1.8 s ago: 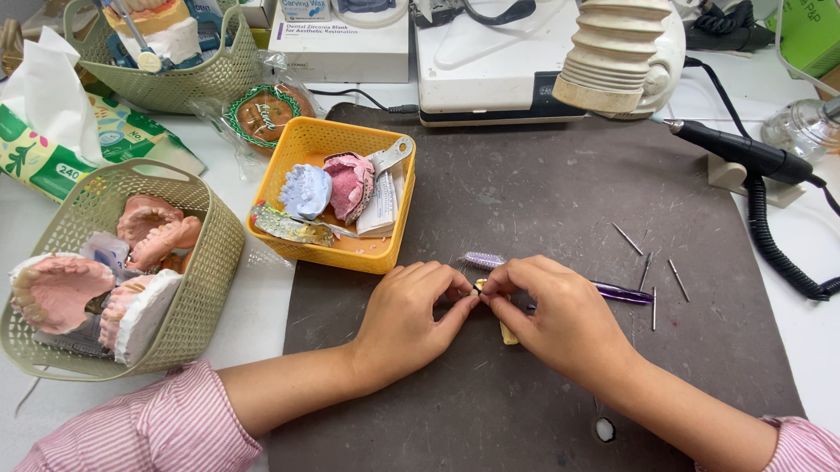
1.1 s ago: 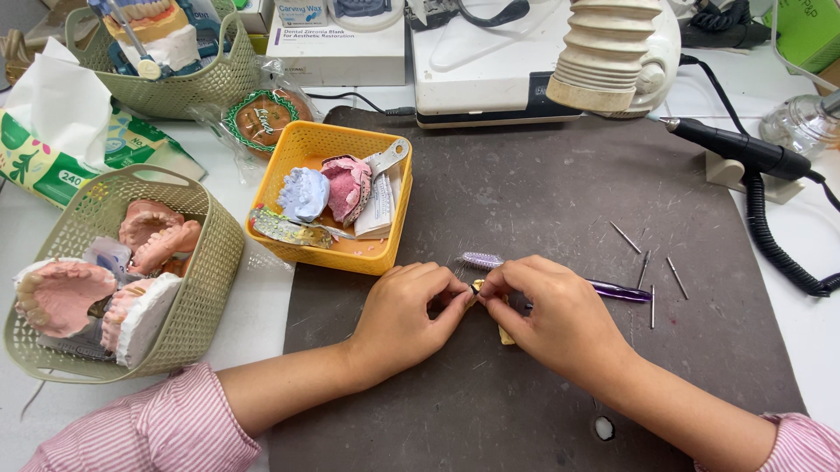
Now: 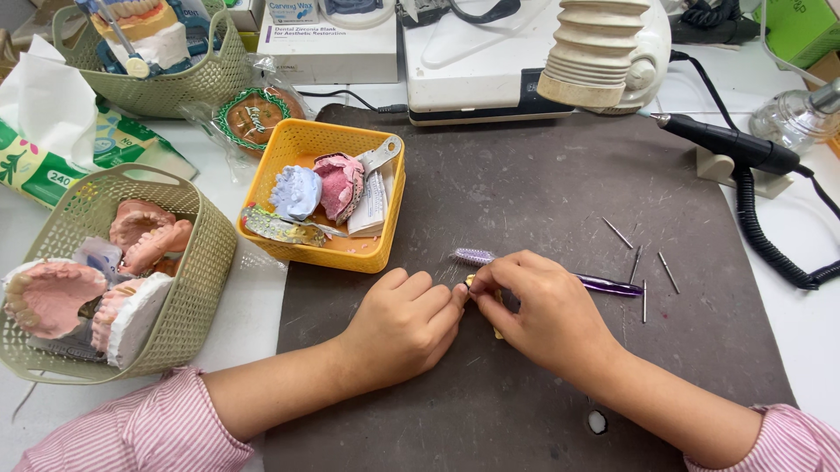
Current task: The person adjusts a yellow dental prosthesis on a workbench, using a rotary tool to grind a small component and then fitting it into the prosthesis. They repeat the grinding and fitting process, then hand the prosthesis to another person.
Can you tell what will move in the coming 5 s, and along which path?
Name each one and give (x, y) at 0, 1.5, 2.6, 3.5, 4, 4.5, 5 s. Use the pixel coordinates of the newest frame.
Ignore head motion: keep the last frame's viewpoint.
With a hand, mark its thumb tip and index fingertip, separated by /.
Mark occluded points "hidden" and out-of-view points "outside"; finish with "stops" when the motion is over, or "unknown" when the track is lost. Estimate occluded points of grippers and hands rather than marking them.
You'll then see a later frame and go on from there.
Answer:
small dark articulating paper strip: (467, 286) (474, 282) (475, 278) (474, 281) (470, 280) (516, 253) (507, 257)
left hand: (456, 315)/(457, 297) (469, 297)/(459, 290) (468, 292)/(460, 284) (467, 295)/(459, 288) (461, 299)/(459, 295) (465, 296)/(463, 281) (464, 291)/(464, 277)
right hand: (480, 297)/(483, 286) (488, 299)/(495, 286) (485, 295)/(493, 284) (486, 297)/(493, 286) (481, 296)/(487, 289) (529, 265)/(523, 247) (609, 224)/(616, 219)

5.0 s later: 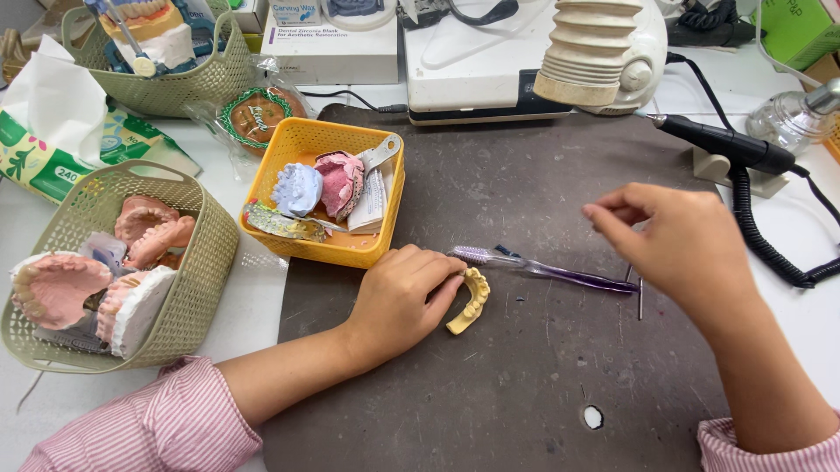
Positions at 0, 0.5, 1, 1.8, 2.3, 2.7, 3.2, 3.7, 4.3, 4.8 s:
yellow dental arch model: (476, 291) (460, 270) (464, 254) stops
black rotary handpiece: (728, 144) (728, 144) (734, 148) outside (683, 348) (651, 359) (660, 366) (655, 372) (652, 373) (647, 374)
small tooth crown: hidden hidden (510, 337) (554, 308) (541, 302) (544, 296) (555, 308) (551, 311) stops
left hand: (459, 282)/(459, 268) (451, 271)/(453, 254) (501, 345)/(516, 332) (539, 317)/(552, 308) (532, 311)/(542, 298) (537, 304)/(546, 301) (546, 317)/(550, 315) (541, 314)/(546, 317) (539, 310)/(547, 311) (541, 308)/(548, 307)
right hand: (601, 217)/(608, 212) (790, 141)/(723, 170) (770, 135)/(737, 163) outside (605, 324)/(643, 308) (580, 350)/(621, 332) (584, 342)/(612, 322) (578, 350)/(602, 326) (575, 342)/(601, 323) (567, 342)/(595, 325)

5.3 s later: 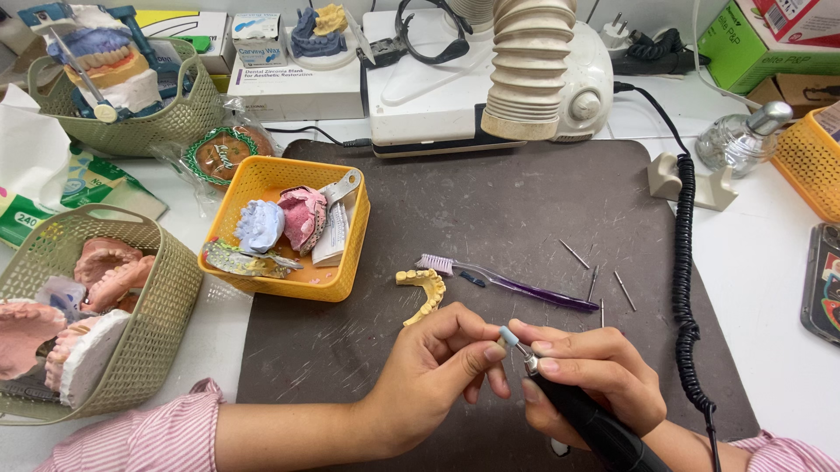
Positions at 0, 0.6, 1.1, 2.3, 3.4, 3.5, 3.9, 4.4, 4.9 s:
right hand: (525, 371)/(549, 357) (525, 372)/(549, 361) (518, 371)/(546, 359) (510, 388)/(536, 359) (520, 374)/(545, 363) (523, 367)/(548, 359) (520, 373)/(548, 362) stops

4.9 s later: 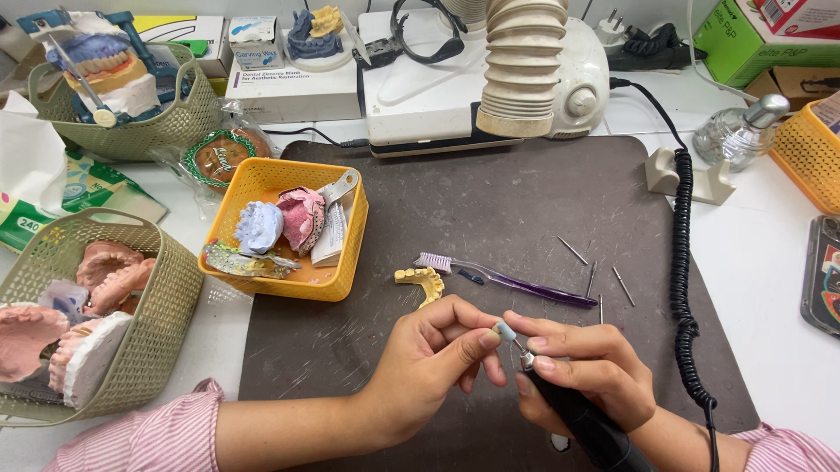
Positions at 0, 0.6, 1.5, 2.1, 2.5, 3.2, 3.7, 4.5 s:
black rotary handpiece: (584, 417) (593, 419) (591, 419) (592, 425) (763, 223) (707, 159) stops
small tooth crown: (497, 329) (502, 342) (499, 341) (498, 345) (511, 364) (505, 365) (501, 366) (456, 308)
left hand: (488, 335)/(498, 335) (496, 355)/(488, 336) (495, 351)/(488, 332) (497, 353)/(491, 333) (496, 376)/(505, 360) (490, 404)/(494, 391) (491, 376)/(500, 361) (448, 316)/(466, 310)
right hand: (519, 371)/(544, 357) (524, 376)/(547, 359) (522, 380)/(544, 364) (519, 382)/(540, 369) (692, 179)/(679, 184) (669, 122)/(633, 148) (571, 214)/(572, 225) (467, 322)/(458, 307)

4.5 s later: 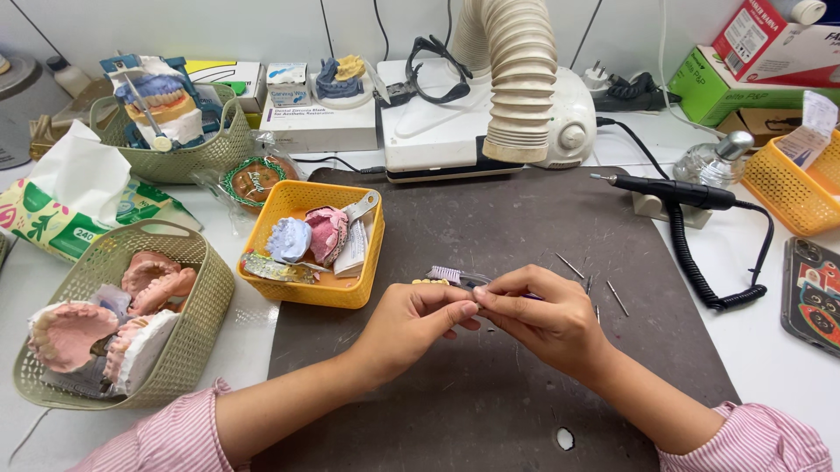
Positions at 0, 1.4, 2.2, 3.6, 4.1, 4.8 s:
yellow dental arch model: (430, 282) (452, 303) (448, 310) (476, 317) (479, 313) (487, 308)
small tooth crown: (474, 300) (543, 243) (519, 268) (468, 304) hidden hidden
left hand: (466, 308)/(481, 306) (444, 324)/(456, 279) (442, 343)/(441, 278) (468, 313)/(470, 298) (468, 303)/(475, 298) (475, 321)/(477, 289)
right hand: (483, 311)/(477, 297) (550, 258)/(548, 243) (529, 284)/(520, 267) (479, 313)/(475, 296) (485, 319)/(473, 277) (496, 335)/(496, 311)

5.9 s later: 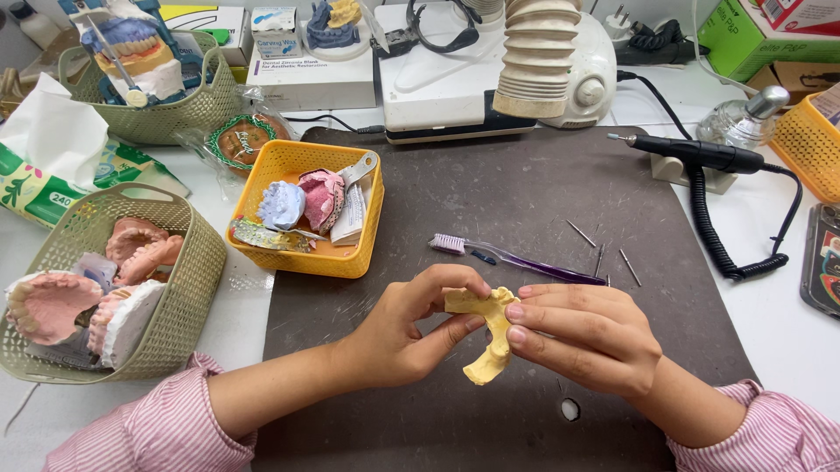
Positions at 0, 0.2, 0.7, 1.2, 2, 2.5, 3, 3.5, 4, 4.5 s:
yellow dental arch model: (497, 315) (497, 315) (500, 330) (504, 333) (476, 301) (467, 302) (471, 289) (475, 274) (477, 279) (479, 282)
left hand: (476, 325)/(481, 289) (475, 327)/(482, 289) (479, 340)/(487, 305) (478, 338)/(490, 298) (468, 299)/(474, 280) (452, 297)/(453, 282) (453, 280)/(449, 272) (458, 266)/(453, 261) (460, 270)/(452, 262) (464, 268)/(456, 263)
right hand: (507, 352)/(509, 329) (508, 353)/(510, 330) (510, 372)/(507, 360) (500, 369)/(500, 369) (507, 275)/(504, 260) (490, 273)/(485, 258) (494, 278)/(493, 265) (488, 265)/(484, 248) (480, 268)/(476, 252) (479, 267)/(476, 250)

